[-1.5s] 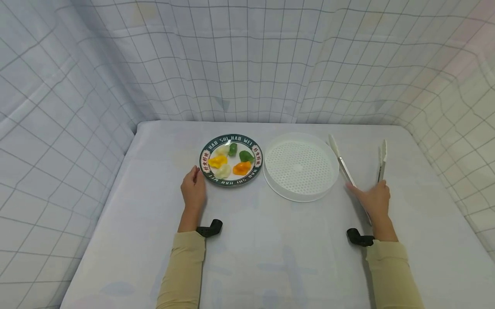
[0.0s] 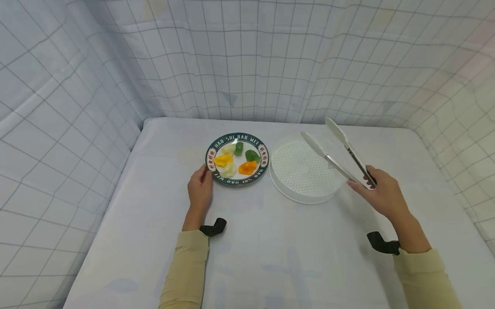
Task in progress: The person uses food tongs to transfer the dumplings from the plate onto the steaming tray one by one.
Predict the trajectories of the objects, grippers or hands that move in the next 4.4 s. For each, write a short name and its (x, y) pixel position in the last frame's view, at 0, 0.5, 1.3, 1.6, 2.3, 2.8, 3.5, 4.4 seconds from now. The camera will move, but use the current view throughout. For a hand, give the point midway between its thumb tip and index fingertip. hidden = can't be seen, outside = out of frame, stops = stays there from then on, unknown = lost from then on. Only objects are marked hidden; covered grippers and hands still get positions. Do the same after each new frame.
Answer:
metal tongs with white tips: (353, 169) (322, 162) (298, 160) (295, 157) (291, 159) (295, 162) (318, 154) (368, 177)
green dumpling: (252, 155) (252, 155) (252, 155) (252, 155) (252, 156) (249, 157) (263, 135) (315, 153)
right hand: (347, 180) (318, 173) (288, 165) (287, 162) (284, 163) (287, 167) (313, 163) (360, 186)

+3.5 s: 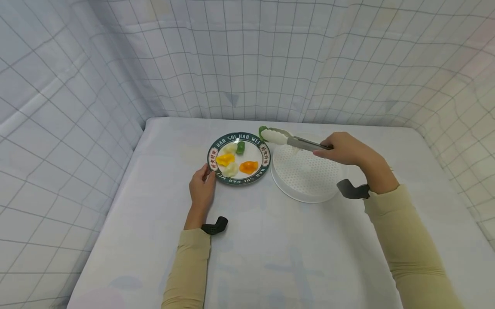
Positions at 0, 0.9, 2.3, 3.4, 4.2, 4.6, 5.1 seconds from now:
metal tongs with white tips: (317, 148) (367, 172) (366, 174) (341, 162) (302, 162) (299, 159) (297, 160)
green dumpling: (264, 131) (315, 149) (319, 152) stops
right hand: (313, 158) (359, 181) (358, 184) (333, 170) (294, 169) (290, 167) (289, 168)

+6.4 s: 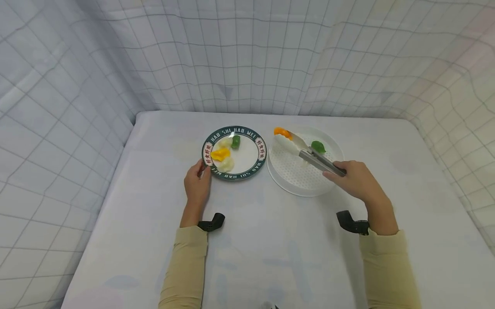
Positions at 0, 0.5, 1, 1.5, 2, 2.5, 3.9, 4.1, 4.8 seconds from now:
metal tongs with white tips: (325, 165) (333, 174) (333, 174) (331, 177) (330, 177) (329, 177) (290, 166) (285, 166) (272, 176)
orange dumpling: (282, 132) (302, 140) (307, 141) (307, 146) (306, 146) (305, 146) stops
right hand: (318, 173) (326, 182) (329, 184) (326, 190) (325, 190) (324, 190) (286, 174) (280, 174) (267, 182)

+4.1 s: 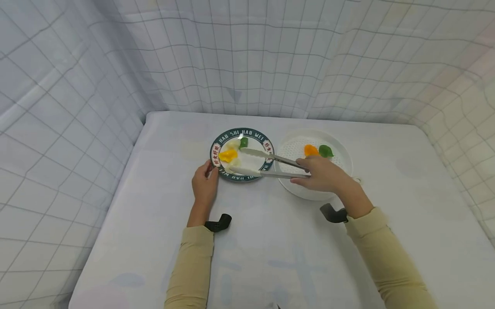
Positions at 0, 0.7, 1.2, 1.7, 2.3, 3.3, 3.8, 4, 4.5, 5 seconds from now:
metal tongs with white tips: (292, 169) (279, 178) (280, 180) (298, 168) (347, 148) (344, 148) (344, 148) (344, 148) (341, 146) (298, 144)
pale white dumpling: (233, 165) (233, 165) (235, 165) (241, 154) (290, 142) (292, 148) stops
right hand: (287, 177) (274, 184) (275, 187) (294, 173) (343, 152) (338, 151) (338, 149) (339, 150) (335, 150) (293, 148)

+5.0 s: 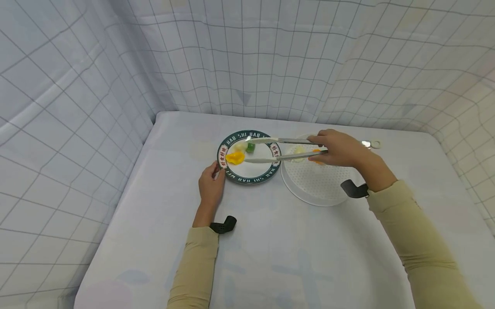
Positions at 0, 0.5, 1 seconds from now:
metal tongs with white tips: (306, 149) (287, 153) (286, 155)
right hand: (301, 152) (281, 156) (280, 159)

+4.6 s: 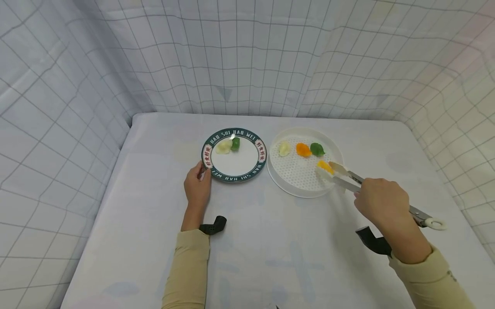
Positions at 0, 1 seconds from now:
metal tongs with white tips: (371, 190) (300, 161)
right hand: (354, 200) (300, 164)

